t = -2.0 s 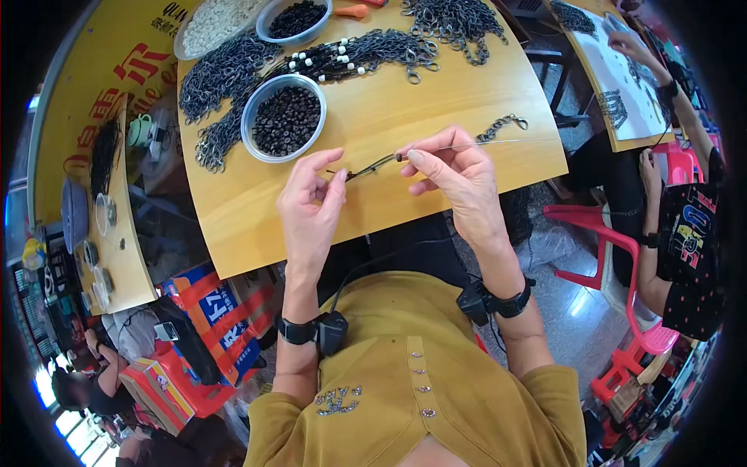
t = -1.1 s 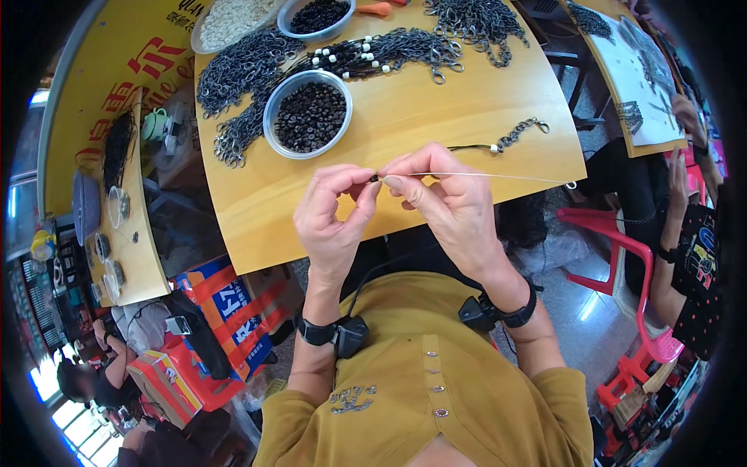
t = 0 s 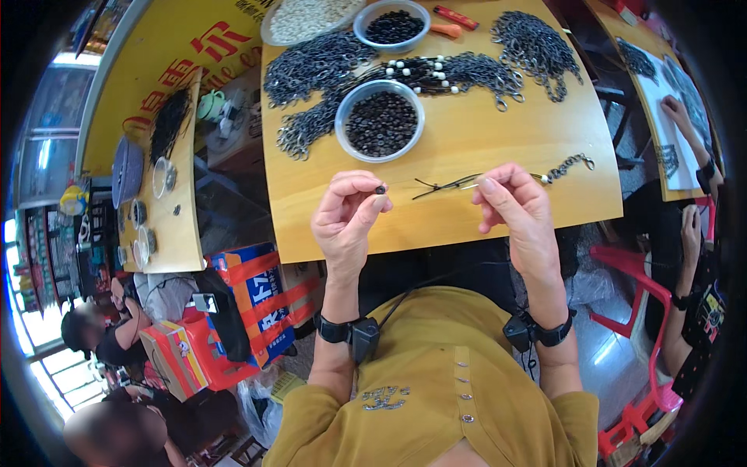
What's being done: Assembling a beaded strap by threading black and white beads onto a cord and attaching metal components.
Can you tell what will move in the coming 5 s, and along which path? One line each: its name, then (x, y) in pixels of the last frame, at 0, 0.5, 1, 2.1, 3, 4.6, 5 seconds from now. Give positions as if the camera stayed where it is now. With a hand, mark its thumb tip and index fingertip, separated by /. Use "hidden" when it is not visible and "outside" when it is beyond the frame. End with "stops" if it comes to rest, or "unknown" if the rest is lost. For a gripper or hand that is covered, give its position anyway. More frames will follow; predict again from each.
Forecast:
black cord strap with metal chain and clasp: (473, 179) (473, 179) (473, 179) (467, 156) (469, 156) (550, 153) (549, 154)
long thin wire threading needle: (502, 180) (519, 183) (542, 195) (463, 119) (422, 123) hidden (546, 161)
small dark bead: (381, 189) (347, 201) hidden (368, 166) stops
left hand: (379, 200)/(372, 186) (350, 208)/(339, 197) (364, 168)/(359, 165) (430, 193)/(421, 179) (444, 205)/(445, 197) (457, 191)/(461, 182) unknown
right hand: (486, 182)/(482, 185) (483, 192)/(481, 193) (493, 199)/(496, 199) (406, 137)/(407, 129) (389, 139)/(395, 136) unknown

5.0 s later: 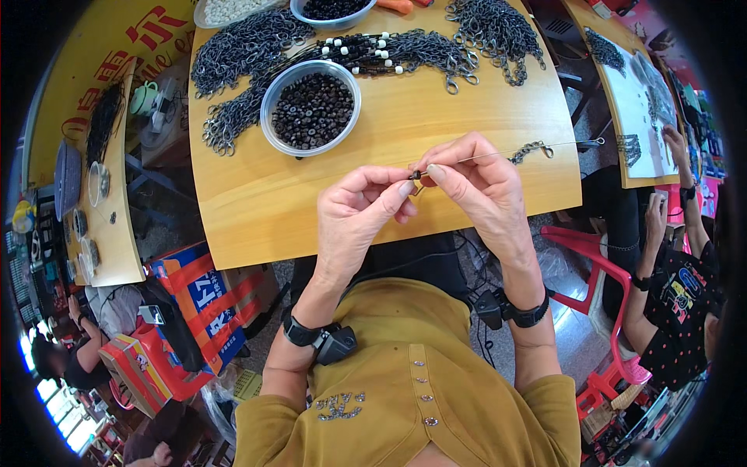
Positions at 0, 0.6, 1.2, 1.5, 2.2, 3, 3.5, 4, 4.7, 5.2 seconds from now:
black cord strap with metal chain and clasp: (518, 156) (517, 157) (517, 157) (519, 155) (519, 155) (490, 162) (425, 168) (478, 163) (471, 161) (472, 161)
long thin wire threading needle: (504, 152) (503, 151) (505, 151) (502, 150) (505, 154) (562, 189) (463, 117) (404, 83) (395, 90) (401, 94)
small dark bead: (417, 175) (419, 176) (421, 176) (421, 174) (400, 179) (478, 153) hidden hidden hidden hidden
right hand: (437, 169)/(434, 165) (438, 167)/(434, 166) (436, 165)/(434, 166) (440, 164)/(435, 166) (439, 168)/(438, 168) (512, 178)/(508, 175) (402, 122)/(405, 118) (345, 104)/(344, 94) stops

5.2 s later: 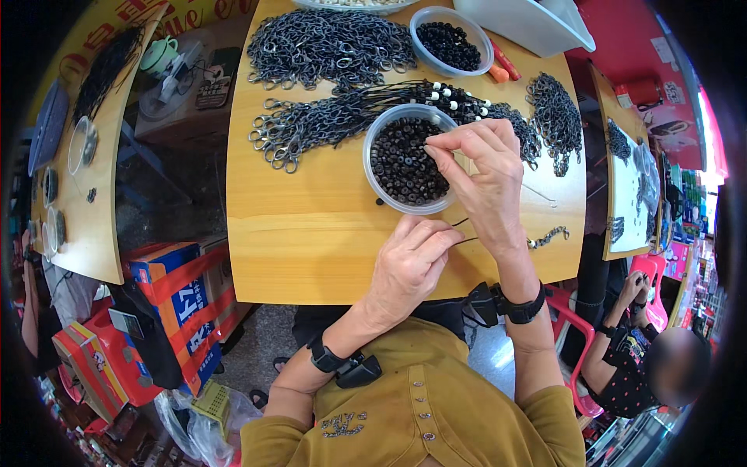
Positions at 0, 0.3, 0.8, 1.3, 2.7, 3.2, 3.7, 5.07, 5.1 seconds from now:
black cord strap with metal chain and clasp: (530, 243) (533, 243) (534, 243) (535, 243) (527, 241) (526, 240) (491, 222) (525, 229) (525, 229)
long thin wire threading needle: (496, 172) (482, 181) (502, 160) (500, 165) (478, 169) (457, 165) (545, 169) (559, 274) (560, 274)
small dark bead: hidden hidden hidden hidden hidden hidden (463, 155) (513, 247) (514, 248)
left hand: (442, 248)/(458, 237) (443, 248)/(457, 236) (441, 246)/(457, 237) (442, 247)/(458, 235) (440, 247)/(456, 233) (438, 244)/(448, 235) (421, 242)/(433, 231) (449, 236)/(453, 223) (450, 239)/(453, 223)
right hand: (437, 153)/(441, 146) (434, 152)/(436, 146) (437, 151)/(440, 143) (437, 155)/(441, 148) (412, 160)/(418, 152) (408, 162)/(414, 152) (474, 166)/(472, 161) (522, 252)/(520, 246) (522, 255)/(520, 249)

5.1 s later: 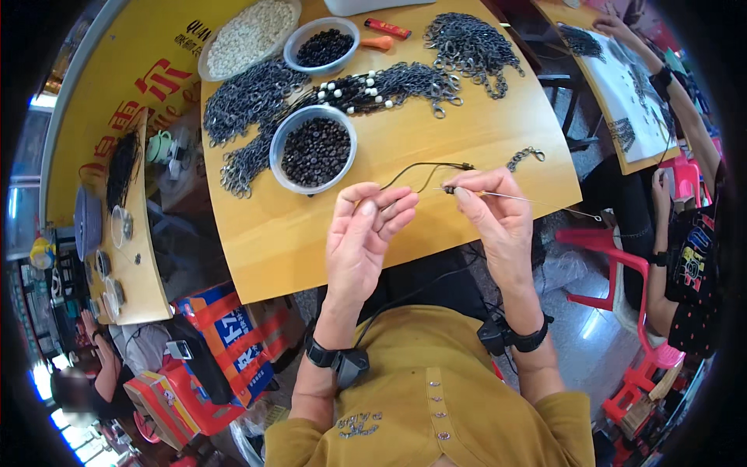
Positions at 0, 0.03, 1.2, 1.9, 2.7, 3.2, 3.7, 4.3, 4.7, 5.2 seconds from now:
long thin wire threading needle: (523, 198) (522, 199) (492, 202) (492, 192) (494, 195) (488, 201) stops
small dark bead: (449, 189) (449, 190) (415, 209) (419, 206) (408, 211) (403, 214) (407, 213) (404, 213) hidden hidden
left hand: (370, 202)/(375, 189) (374, 204)/(376, 189) (391, 216)/(396, 206) (394, 217)/(398, 211) (401, 221)/(400, 207) stops
right hand: (461, 190)/(459, 185) (460, 193)/(459, 188) (429, 211)/(428, 205) (433, 203)/(433, 199) (435, 205)/(435, 205) stops

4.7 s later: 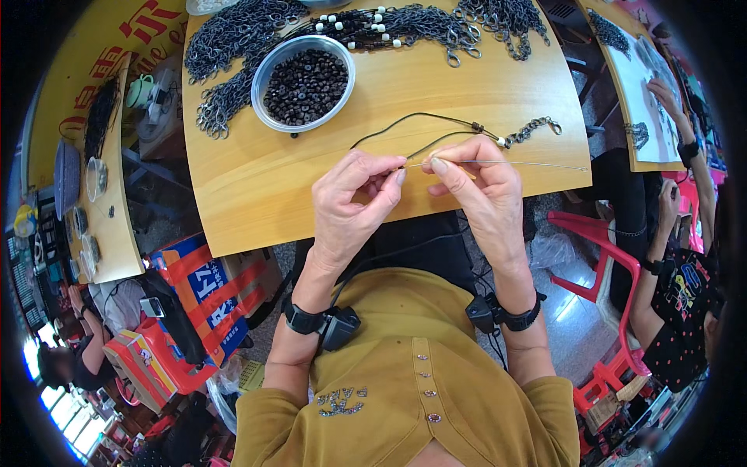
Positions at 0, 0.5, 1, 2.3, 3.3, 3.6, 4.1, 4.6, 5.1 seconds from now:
black cord strap with metal chain and clasp: (467, 127) (467, 128) (465, 129) (454, 131) (490, 143) (451, 139) (473, 138) stops
long thin wire threading needle: (497, 162) (497, 161) (488, 169) (478, 156) (264, 112) stops
small dark bead: (476, 126) (476, 126) (476, 128) (461, 130) hidden hidden (485, 139) stops
left hand: (396, 176)/(399, 163) (395, 175)/(398, 163) (394, 175)/(395, 167) (388, 172)/(392, 161) (376, 160)/(379, 158) (360, 170)/(361, 161) (357, 182)/(352, 177) (349, 176)/(352, 166) (352, 162)/(357, 151)
right hand: (438, 162)/(436, 163) (437, 162)/(436, 161) (438, 164)/(433, 164) (454, 159)/(453, 162) (317, 78)/(316, 64) (462, 131)/(465, 124) (380, 161)/(374, 152) (372, 144)/(378, 136) (378, 147)/(386, 143)

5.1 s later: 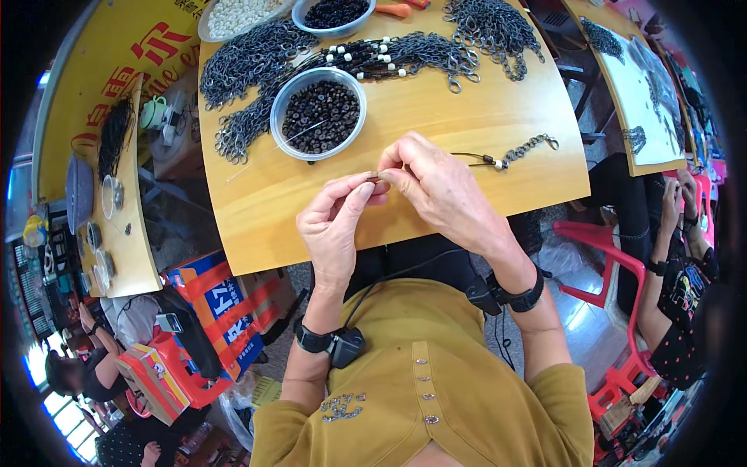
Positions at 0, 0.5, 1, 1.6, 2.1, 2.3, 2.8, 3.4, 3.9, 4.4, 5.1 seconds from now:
black cord strap with metal chain and clasp: (476, 159) (476, 162) (484, 147) (480, 143) (478, 144) (480, 144) (478, 141) (479, 140) (488, 135) stops
small dark bead: (487, 159) (486, 161) (495, 146) stops
left hand: (365, 187)/(369, 176) (361, 181)/(361, 172) (381, 183)/(380, 175) (385, 185)/(384, 169) (392, 179)/(391, 171) (390, 178)/(393, 168) (391, 184)/(392, 169) (393, 178)/(389, 174) (356, 47)/(357, 41) (328, 27)/(335, 15) (329, 3)/outside
right hand: (389, 173)/(396, 168) (396, 185)/(393, 174) (400, 185)/(389, 167) (405, 179)/(406, 181) (409, 185)/(406, 183) (415, 175)/(408, 177) (412, 173)/(409, 178) (413, 179)/(411, 172) (420, 166)/(423, 163) stops

